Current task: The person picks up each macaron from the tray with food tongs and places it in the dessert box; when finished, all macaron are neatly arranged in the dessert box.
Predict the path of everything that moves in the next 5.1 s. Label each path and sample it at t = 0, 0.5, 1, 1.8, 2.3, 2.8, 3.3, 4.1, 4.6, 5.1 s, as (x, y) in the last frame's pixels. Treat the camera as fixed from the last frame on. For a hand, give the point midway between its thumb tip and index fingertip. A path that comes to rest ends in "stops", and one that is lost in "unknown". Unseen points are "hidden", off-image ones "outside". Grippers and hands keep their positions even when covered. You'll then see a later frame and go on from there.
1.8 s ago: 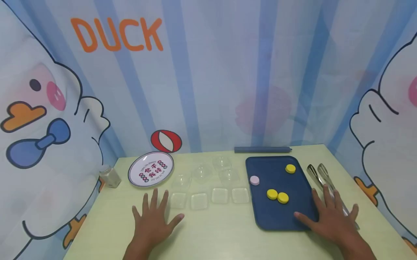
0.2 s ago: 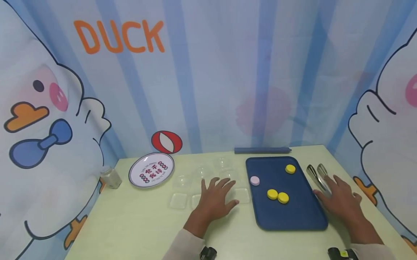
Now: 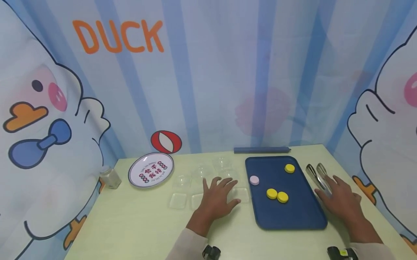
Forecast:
metal food tongs: (326, 184) (327, 185) (327, 184) (326, 185) (326, 182) (320, 181) (313, 180) (311, 179) stops
right hand: (314, 179) (315, 182) (315, 183) (317, 183) (319, 178) (313, 177) (307, 178) (304, 176) stops

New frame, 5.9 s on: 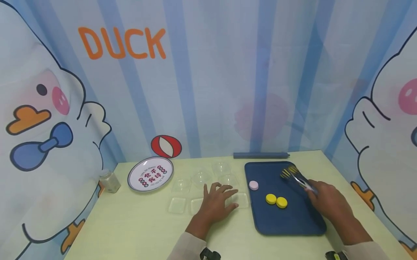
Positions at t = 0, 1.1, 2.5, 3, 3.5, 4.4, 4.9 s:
metal food tongs: (306, 185) (283, 194) (260, 199) (259, 199) (258, 200) (268, 200) (281, 200)
yellow macaron: (288, 173) (265, 181) (243, 193) (242, 194) (241, 196) stops
right hand: (300, 182) (280, 190) (260, 197) (258, 197) (257, 197) (267, 197) (279, 198)

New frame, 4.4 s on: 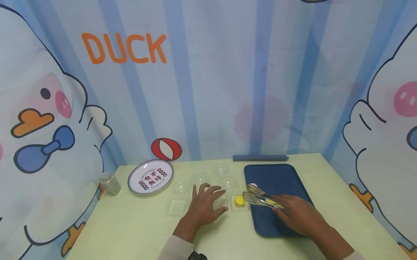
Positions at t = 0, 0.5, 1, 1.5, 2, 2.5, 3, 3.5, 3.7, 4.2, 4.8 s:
metal food tongs: (268, 201) (281, 202) (288, 200) (301, 204) (303, 208) (303, 208) (308, 206) (308, 197) (301, 194) (282, 189) (262, 192)
yellow macaron: (281, 205) (281, 205) (281, 205) (281, 205) (281, 205) (282, 203) (286, 199) (286, 189) (281, 186) (263, 183) (245, 188)
left hand: (225, 193) (216, 194) stops
right hand: (266, 199) (278, 200) (287, 198) (298, 203) (299, 205) (300, 206) (303, 204) (302, 195) (297, 192) (279, 188) (262, 189)

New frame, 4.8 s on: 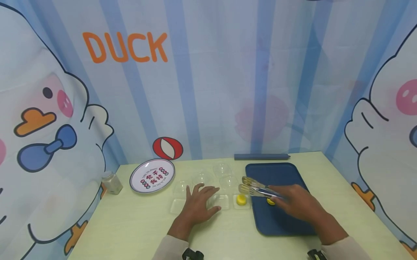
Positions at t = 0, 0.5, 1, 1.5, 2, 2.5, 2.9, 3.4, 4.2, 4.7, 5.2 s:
metal food tongs: (263, 191) (250, 193) (242, 196) (239, 198) (238, 198) (239, 198) (245, 197) (257, 196) (281, 195) (293, 199) (295, 202)
yellow macaron: (246, 186) (232, 190) (226, 193) (223, 198) stops
right hand: (264, 188) (252, 190) (245, 192) (240, 194) (239, 194) (241, 194) (247, 194) (258, 194) (279, 195) (290, 197) (290, 200)

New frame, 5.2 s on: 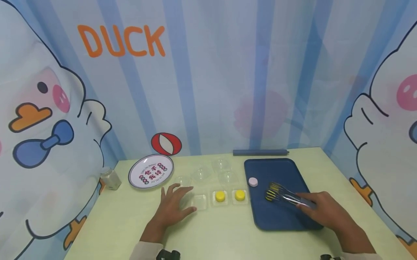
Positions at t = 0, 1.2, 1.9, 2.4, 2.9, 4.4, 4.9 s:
metal food tongs: (293, 198) (292, 197) (292, 195) (285, 188) (265, 182) (222, 191) (216, 195)
yellow macaron: (270, 195) (272, 192) (273, 188) (266, 181) (246, 177) (205, 189) (200, 194)
right hand: (288, 196) (288, 195) (288, 194) (282, 186) (264, 180) (226, 187) (219, 190)

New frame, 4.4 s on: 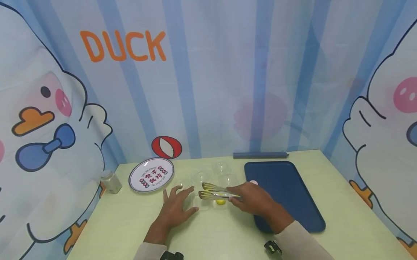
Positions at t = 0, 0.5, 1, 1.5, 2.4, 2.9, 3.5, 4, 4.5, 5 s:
metal food tongs: (222, 194) (216, 197) (215, 197) (215, 197) (228, 193) (248, 192) (269, 188) stops
yellow macaron: (206, 192) (200, 196) (199, 198) stops
left hand: (196, 192) (195, 190) (196, 190) (196, 191) (186, 192) (179, 195) stops
right hand: (226, 189) (219, 192) (219, 193) (218, 193) (233, 190) (249, 189) (267, 187) (272, 186) stops

